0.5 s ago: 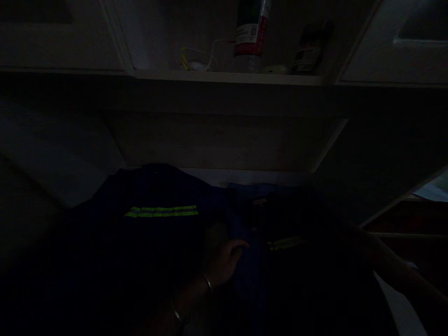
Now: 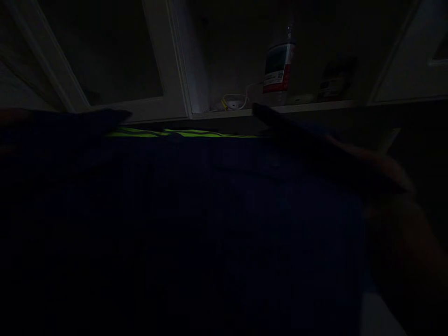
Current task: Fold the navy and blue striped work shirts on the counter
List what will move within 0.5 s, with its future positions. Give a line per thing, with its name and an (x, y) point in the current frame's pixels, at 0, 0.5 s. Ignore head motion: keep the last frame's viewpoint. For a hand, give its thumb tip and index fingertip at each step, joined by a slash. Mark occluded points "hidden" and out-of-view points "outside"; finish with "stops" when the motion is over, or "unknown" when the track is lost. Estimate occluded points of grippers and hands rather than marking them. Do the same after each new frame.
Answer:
navy striped work shirt: (243, 266) (181, 245)

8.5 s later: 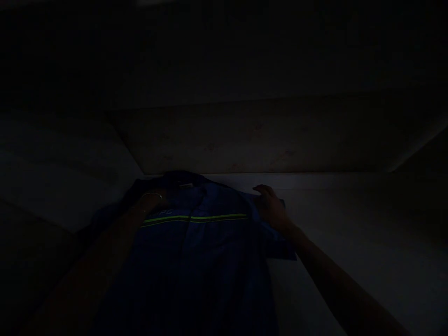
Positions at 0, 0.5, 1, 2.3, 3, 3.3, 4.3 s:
blue striped work shirt: (193, 266) (180, 248) (178, 296) stops
right hand: (256, 196)/(253, 188) (221, 178)/(222, 182) (255, 221)/(253, 212) unknown

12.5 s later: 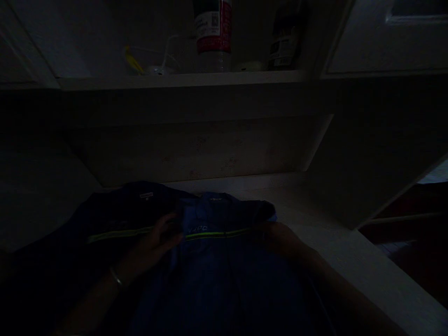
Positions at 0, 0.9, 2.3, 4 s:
blue striped work shirt: (224, 275) (232, 274) (234, 283) (236, 309)
left hand: (176, 228)/(173, 216) (192, 242)/(192, 228) (250, 262)/(252, 258) unknown
right hand: (258, 234)/(256, 234) (261, 226)/(252, 215) (251, 205)/(252, 206) outside

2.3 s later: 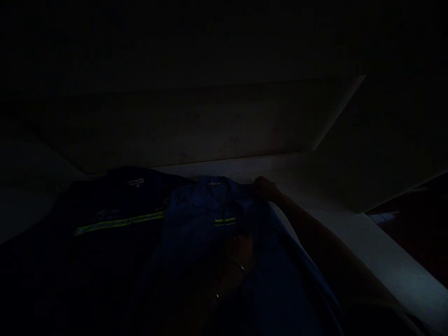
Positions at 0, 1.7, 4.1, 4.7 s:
blue striped work shirt: (234, 266) (236, 285) (236, 261) (237, 239)
right hand: (251, 188)/(252, 189) outside (307, 195)/(300, 176) (261, 204)/(262, 194)

